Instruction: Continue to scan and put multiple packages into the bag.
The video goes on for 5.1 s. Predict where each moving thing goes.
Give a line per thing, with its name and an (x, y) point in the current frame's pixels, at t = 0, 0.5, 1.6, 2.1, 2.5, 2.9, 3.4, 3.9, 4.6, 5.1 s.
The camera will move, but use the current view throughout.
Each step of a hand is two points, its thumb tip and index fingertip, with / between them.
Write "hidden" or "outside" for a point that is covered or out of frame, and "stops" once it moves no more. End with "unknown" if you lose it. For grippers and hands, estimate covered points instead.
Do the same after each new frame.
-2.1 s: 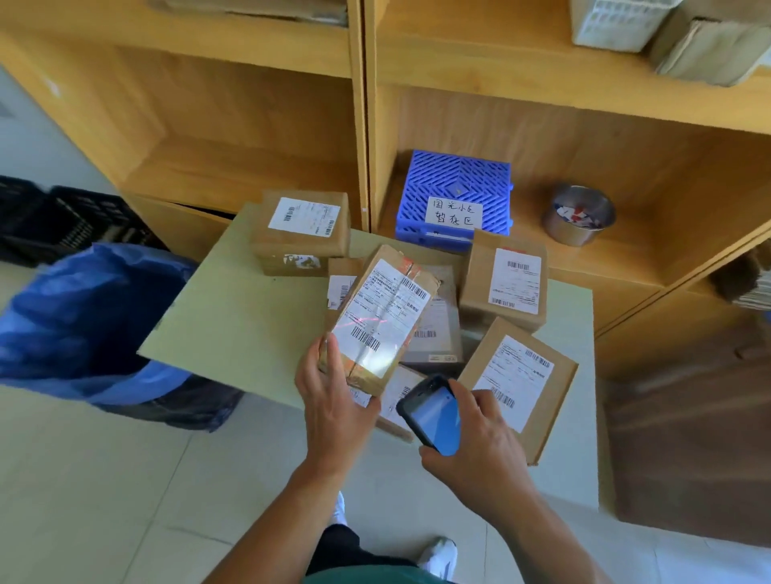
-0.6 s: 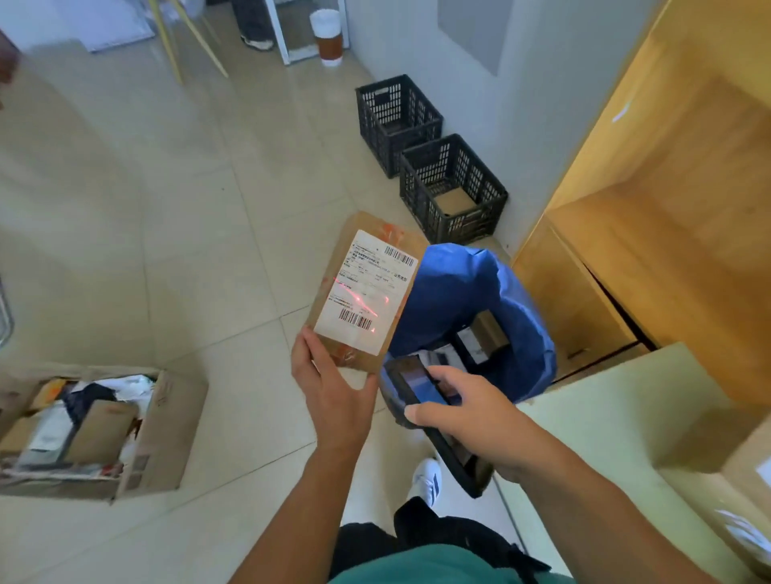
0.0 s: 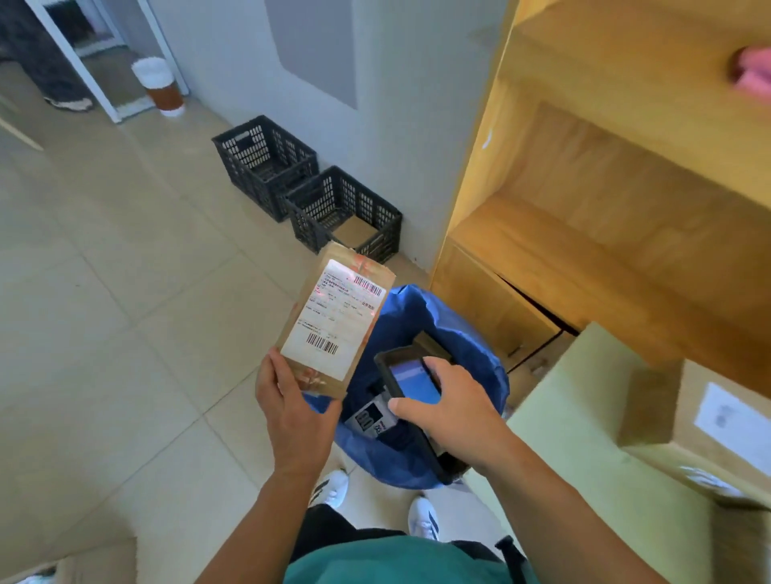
black handheld scanner phone: (418, 400) (379, 379) (463, 458) (476, 440) (537, 521) outside outside outside outside outside
slim cardboard box with orange tape: (336, 319) (341, 299) (431, 348) hidden hidden hidden hidden hidden hidden hidden
small cardboard box with large label: outside outside outside outside outside outside outside outside outside (580, 505)
left hand: (335, 396)/(268, 354) (304, 360)/(280, 281) (396, 409)/(404, 333) (391, 372)/(394, 325) (433, 423)/(448, 365) outside/(626, 535) outside outside outside outside
right hand: (392, 398)/(417, 368) (359, 402)/(398, 342) (435, 453)/(495, 443) (447, 435)/(512, 425) (506, 509)/(588, 506) outside outside outside outside outside

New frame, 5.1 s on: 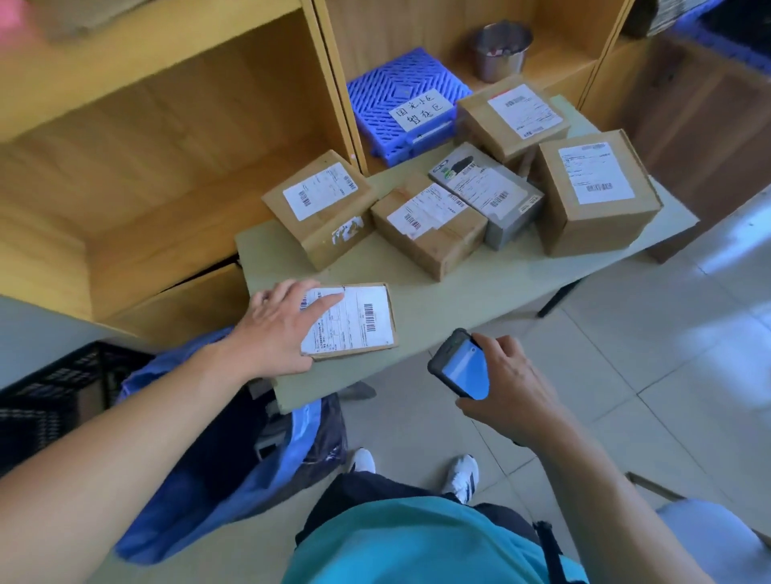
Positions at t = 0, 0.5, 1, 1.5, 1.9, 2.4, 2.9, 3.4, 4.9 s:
black handheld scanner phone: (466, 370) (266, 394) (194, 406) (207, 400) (307, 370) (559, 343) (690, 329) (710, 220) (700, 233)
small cardboard box with large label: (343, 320) (205, 383) (185, 420) (226, 428) (226, 428) hidden hidden hidden hidden
large cardboard box: (595, 189) (595, 189) (595, 189) (595, 189) (595, 189) (595, 189) (595, 189) (585, 198) (594, 215)
left hand: (306, 358)/(336, 290) (137, 451)/(107, 392) (83, 446)/(47, 424) (95, 431)/(64, 399) (185, 363)/(158, 324) (431, 281)/(419, 229) (580, 235)/(584, 189) (580, 185)/(590, 136) (609, 252)/(602, 202)
right hand: (456, 399)/(473, 331) (254, 421)/(271, 355) (182, 434)/(199, 369) (197, 428)/(213, 362) (293, 396)/(315, 331) (537, 363)/(583, 303) (661, 337)/(722, 302) (683, 227)/(742, 202) (687, 249)/(714, 212)

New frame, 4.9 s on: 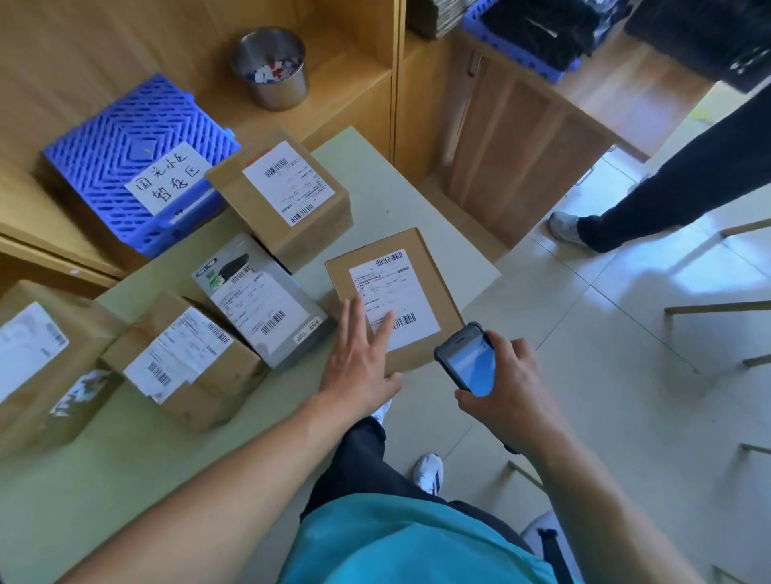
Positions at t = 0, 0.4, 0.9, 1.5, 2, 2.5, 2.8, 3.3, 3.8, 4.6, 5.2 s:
black handheld scanner phone: (471, 365) (483, 401) (487, 401) (502, 412) (502, 421) (493, 417) (489, 418) (489, 427) (482, 468) (288, 580) outside
large cardboard box: (395, 297) (397, 301) (393, 323) (380, 336) (368, 339) (361, 329) (360, 327) (372, 338) (343, 390) (196, 546) outside
left hand: (401, 371)/(385, 307) (412, 384)/(367, 321) (349, 400)/(361, 343) (439, 414)/(373, 347) (399, 422)/(349, 339) (382, 408)/(338, 316) (376, 396)/(328, 307) (391, 409)/(342, 320) (363, 460)/(308, 372) outside/(144, 545) outside
right hand: (458, 392)/(485, 330) (475, 430)/(495, 371) (477, 432)/(498, 364) (490, 442)/(517, 368) (488, 450)/(517, 375) (477, 445)/(508, 368) (473, 445)/(507, 369) (472, 456)/(506, 380) (467, 498)/(495, 414) outside/(291, 516) outside

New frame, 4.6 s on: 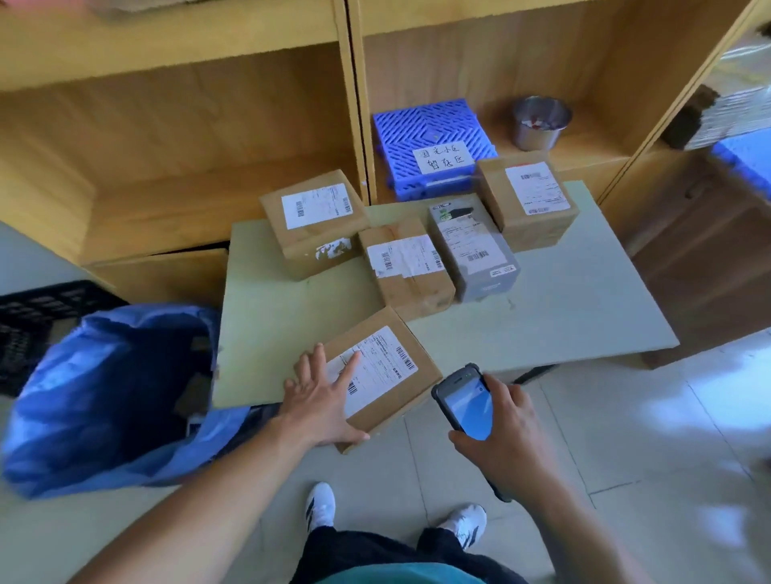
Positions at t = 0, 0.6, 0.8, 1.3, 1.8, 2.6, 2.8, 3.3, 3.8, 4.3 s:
black handheld scanner phone: (469, 407) (214, 410) (190, 401) (146, 400) (168, 390) (435, 317) (470, 309) (443, 288) (430, 290) (425, 290)
large cardboard box: (371, 376) (187, 366) (161, 363) (75, 395) (106, 378) hidden hidden hidden hidden hidden
taped cardboard box with overlapping labels: (406, 266) (406, 266) (406, 266) (406, 266) (406, 266) (406, 266) (402, 265) (374, 288) stops
left hand: (369, 438)/(352, 348) (195, 422)/(168, 348) (171, 417)/(139, 347) (93, 429)/(51, 375) (118, 397)/(85, 354) (388, 302)/(373, 259) (426, 301)/(424, 256) (405, 304)/(362, 276) (401, 321)/(354, 277) (398, 324)/(346, 274)
right hand: (453, 429)/(485, 371) (192, 439)/(234, 372) (169, 428)/(210, 364) (127, 428)/(164, 361) (149, 417)/(187, 351) (421, 332)/(451, 293) (458, 323)/(484, 287) (438, 305)/(452, 267) (426, 308)/(437, 266) (424, 310)/(431, 266)

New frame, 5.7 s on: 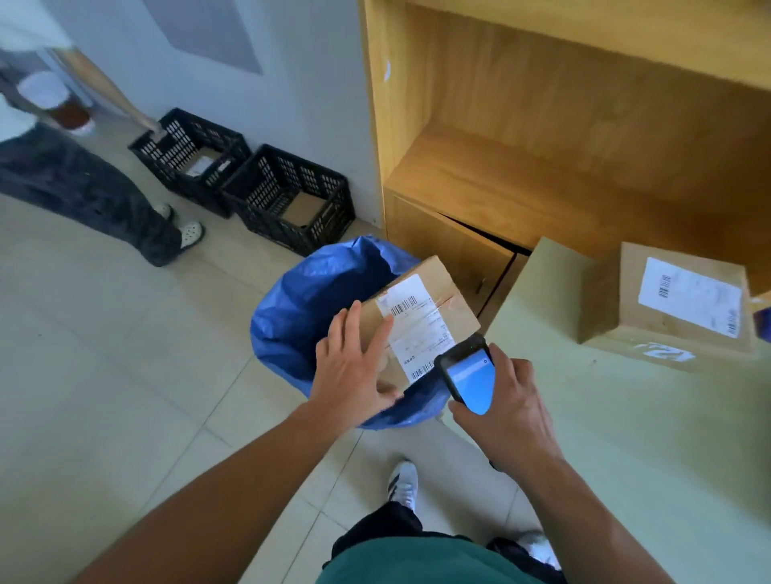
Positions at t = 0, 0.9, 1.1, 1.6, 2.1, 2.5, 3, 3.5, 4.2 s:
black handheld scanner phone: (470, 378) (504, 392) (567, 414) outside outside outside outside outside (696, 474)
taped cardboard box with overlapping labels: (416, 325) (394, 329) stops
gray product box: outside outside outside outside outside outside outside outside (605, 395)
left hand: (397, 396)/(385, 317) (429, 369)/(420, 305) (480, 380)/(483, 315) (703, 458)/(730, 391) outside outside outside (752, 504)/outside (550, 426)/(593, 336)
right hand: (457, 404)/(486, 348) (485, 415)/(530, 363) (544, 436)/(600, 390) outside outside outside outside outside (696, 514)/(710, 436)

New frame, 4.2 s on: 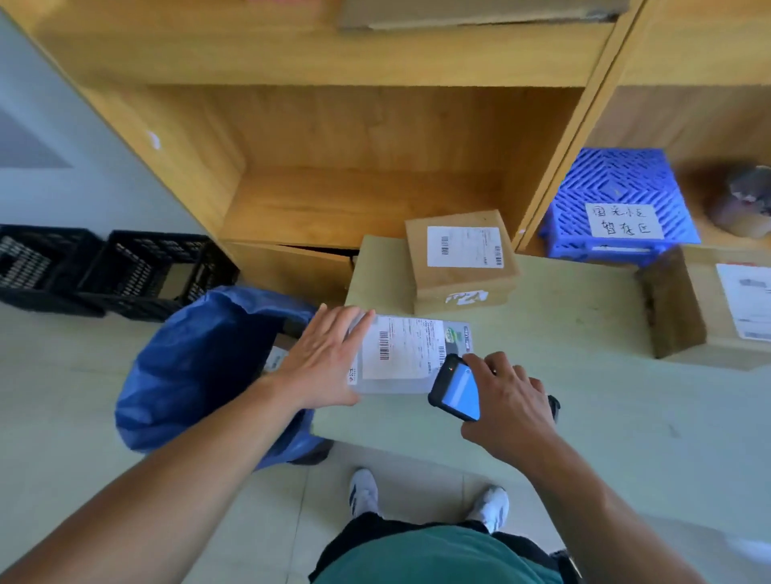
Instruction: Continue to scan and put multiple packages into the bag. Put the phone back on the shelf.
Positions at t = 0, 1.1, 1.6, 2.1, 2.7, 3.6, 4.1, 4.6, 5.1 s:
black handheld scanner phone: (461, 391) (270, 381) (298, 380) (419, 375) outside outside outside (729, 433) (639, 410)
gray product box: (407, 354) (237, 394) (248, 413) hidden hidden hidden hidden hidden hidden
cardboard box with red mark by label: (711, 306) (711, 306) (711, 306) (711, 306) (711, 306) (598, 348) (598, 354) (569, 371) (517, 344)
left hand: (360, 400)/(368, 311) (224, 436)/(184, 376) (223, 407)/(190, 353) (334, 361)/(320, 304) (682, 367)/(675, 307) (655, 372)/(614, 325) (624, 405)/(644, 325) (556, 401)/(610, 343) (493, 370)/(518, 333)
right hand: (466, 423)/(465, 356) (265, 414)/(276, 348) (292, 412)/(308, 346) (407, 404)/(439, 343) outside outside outside (740, 468)/(736, 401) (634, 438)/(658, 377)

